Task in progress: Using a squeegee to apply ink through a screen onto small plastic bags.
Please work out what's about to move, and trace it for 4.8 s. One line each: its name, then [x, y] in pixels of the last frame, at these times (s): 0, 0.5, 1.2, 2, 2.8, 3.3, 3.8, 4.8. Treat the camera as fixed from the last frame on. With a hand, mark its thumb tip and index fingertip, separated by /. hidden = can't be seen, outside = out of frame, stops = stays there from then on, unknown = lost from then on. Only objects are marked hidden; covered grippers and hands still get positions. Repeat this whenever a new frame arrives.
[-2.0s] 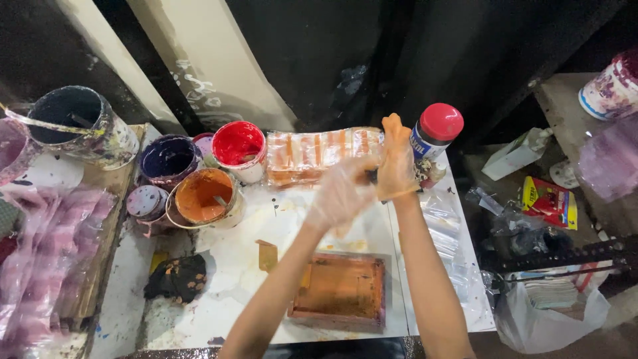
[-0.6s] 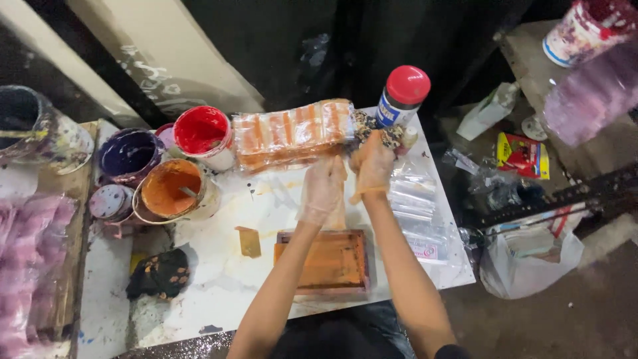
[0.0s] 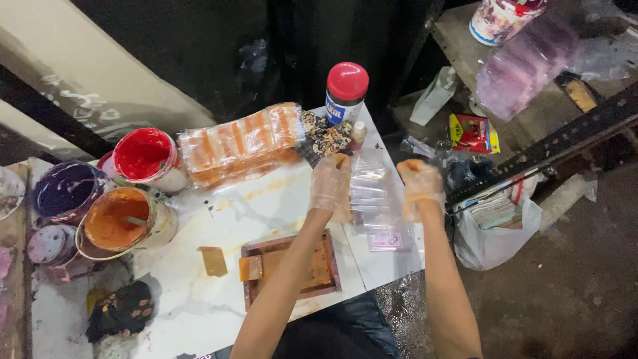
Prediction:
strip of clear plastic bags: [371, 187] [375, 184] [378, 173] [257, 196] [259, 205] stops
left hand: [349, 159]/[350, 159] [353, 163]/[350, 162] [361, 146]/[357, 153] [219, 188]/[211, 185] [219, 218]/[208, 217] [213, 230]/[207, 222] [211, 226]/[199, 221] [216, 229]/[201, 223]
right hand: [398, 163]/[405, 161] [389, 175]/[391, 171] [386, 159]/[386, 157] [322, 200]/[319, 196] [314, 192]/[313, 180] [322, 194]/[319, 180] [324, 190]/[328, 177] [308, 193]/[312, 175]

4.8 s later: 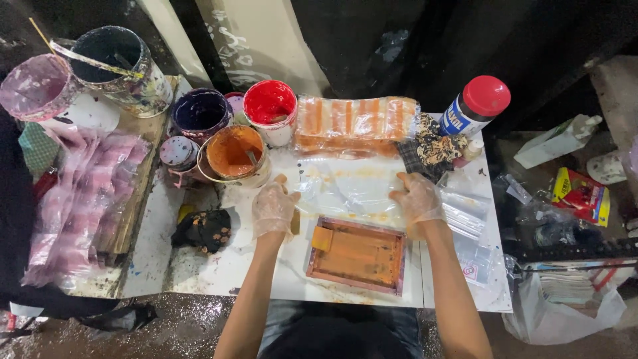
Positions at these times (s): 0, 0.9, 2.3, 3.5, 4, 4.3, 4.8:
wooden screen printing frame: [356, 255] [355, 256] [352, 187] [341, 185] [313, 195] [313, 193] [308, 193]
small orange squeegee: [322, 238] [322, 238] [363, 149] [360, 149] [328, 168] stops
left hand: [300, 193]/[288, 182] [287, 170]/[296, 176] [331, 175]/[323, 169] [329, 162]/[318, 149] [298, 179]/[291, 168] [298, 181]/[292, 172] [294, 183]/[287, 168]
right hand: [389, 192]/[397, 177] [358, 232]/[363, 233] [384, 156]/[387, 145] [368, 157]/[370, 157] [334, 173]/[336, 169] stops

